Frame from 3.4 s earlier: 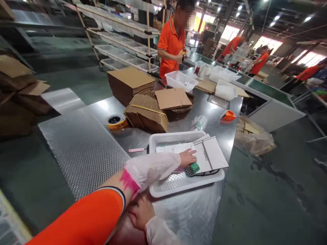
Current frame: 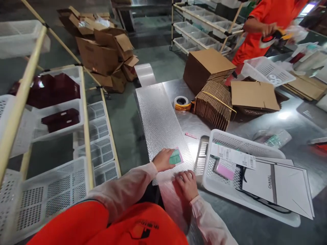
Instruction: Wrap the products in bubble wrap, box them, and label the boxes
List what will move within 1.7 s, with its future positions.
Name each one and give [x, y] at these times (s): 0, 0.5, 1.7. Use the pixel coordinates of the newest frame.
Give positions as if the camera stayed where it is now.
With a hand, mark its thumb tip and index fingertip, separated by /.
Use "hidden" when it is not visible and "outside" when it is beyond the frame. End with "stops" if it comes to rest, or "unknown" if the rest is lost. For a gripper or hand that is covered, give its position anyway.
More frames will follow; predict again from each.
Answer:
pink flat product box: [175, 159] [171, 157] [171, 151]
small green box: [175, 161] [173, 159] [173, 153]
small green box: [174, 154] [171, 153] [171, 146]
left hand: [173, 165]/[176, 151] [172, 161]/[172, 146] [171, 159]/[170, 139]
right hand: [178, 179]/[175, 178] [174, 168]/[173, 168] [175, 175]/[174, 174]

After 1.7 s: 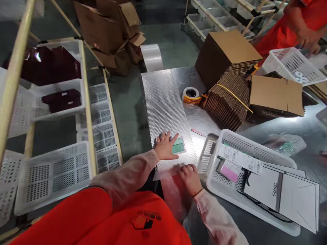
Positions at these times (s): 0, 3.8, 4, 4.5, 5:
pink flat product box: [176, 146] [173, 111] hidden hidden hidden
long bubble wrap sheet: [166, 116] [159, 87] [160, 87] [157, 83] [156, 82]
bubble-wrapped product bundle: hidden [166, 112] [169, 117] [162, 118] [159, 111]
left hand: [175, 155]/[176, 134] [167, 121]/[168, 112] [168, 121]/[167, 115] [166, 116]/[166, 107] [163, 117]/[168, 107]
right hand: [179, 171]/[177, 170] [169, 100]/[170, 96] [173, 123]/[168, 106] [170, 120]/[168, 113] [171, 115]/[167, 105]

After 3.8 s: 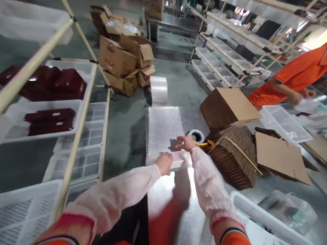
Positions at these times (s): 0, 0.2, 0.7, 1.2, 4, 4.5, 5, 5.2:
long bubble wrap sheet: [165, 131] [166, 132] [164, 129] [163, 128] [162, 123] stops
bubble-wrapped product bundle: [169, 161] [171, 168] [163, 169] [161, 158] [164, 158] stops
pink utility knife: hidden hidden hidden hidden [131, 145] [169, 137] [159, 138] [167, 137]
left hand: [168, 173]/[170, 159] [170, 175]/[169, 164] [169, 168]/[169, 154] [164, 166]/[171, 153] [128, 150]/[134, 151] [167, 141]/[170, 142] [155, 143]/[157, 145] [159, 144]/[163, 144]
right hand: [174, 150]/[175, 143] [176, 178]/[172, 156] [172, 173]/[170, 160] [174, 167]/[170, 150] [178, 145]/[172, 136] [180, 139]/[175, 135] [179, 146]/[175, 134] [179, 143]/[175, 134]

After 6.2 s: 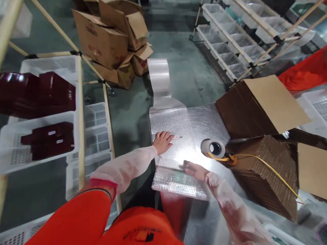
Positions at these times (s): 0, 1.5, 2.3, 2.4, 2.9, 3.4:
bubble-wrapped product bundle: [180, 183] [192, 202] [194, 205] [195, 205] [194, 209] [190, 211]
pink utility knife: [175, 137] [176, 144] [170, 143] [173, 143] stops
yellow tape dispenser: [216, 150] [216, 150] [216, 150] [216, 150] [201, 172] [188, 220]
left hand: [172, 144]/[174, 136] [174, 151]/[176, 139] [184, 151]/[185, 137] [192, 154]/[195, 140] [203, 182]/[213, 173] outside/[190, 220]
right hand: [186, 170]/[183, 166] [201, 223]/[194, 212] [199, 223]/[194, 214] [199, 224]/[195, 214] [199, 227]/[195, 217] [193, 216]/[201, 207]

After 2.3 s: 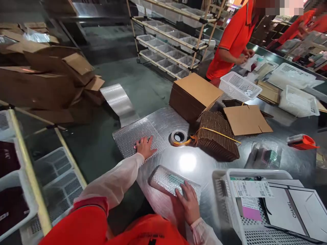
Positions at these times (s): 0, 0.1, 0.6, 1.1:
bubble-wrapped product bundle: [174, 184] [174, 184] [175, 187] [168, 188]
yellow tape dispenser: [180, 139] [180, 139] [169, 155] [171, 197]
left hand: [155, 148]/[151, 137] [162, 147]/[160, 136] [168, 161]/[175, 151] [174, 223]/[170, 195]
right hand: [183, 197]/[175, 190] [183, 197]/[175, 190] [185, 199]/[177, 193] [178, 194]/[181, 183]

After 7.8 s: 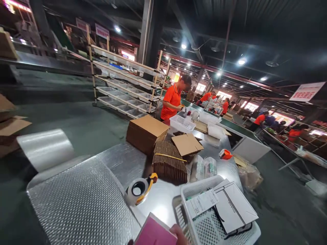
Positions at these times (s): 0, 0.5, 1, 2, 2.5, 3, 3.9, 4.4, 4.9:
pink utility knife: hidden [132, 214] [127, 220] [127, 220] [127, 220] [127, 220] [127, 220] [126, 215] [156, 195]
pair of small green boxes: hidden hidden hidden hidden [200, 205] [185, 215] [141, 244] outside outside
white shipping label: [202, 203] [202, 203] [202, 203] [202, 203] [215, 241] [212, 229] stops

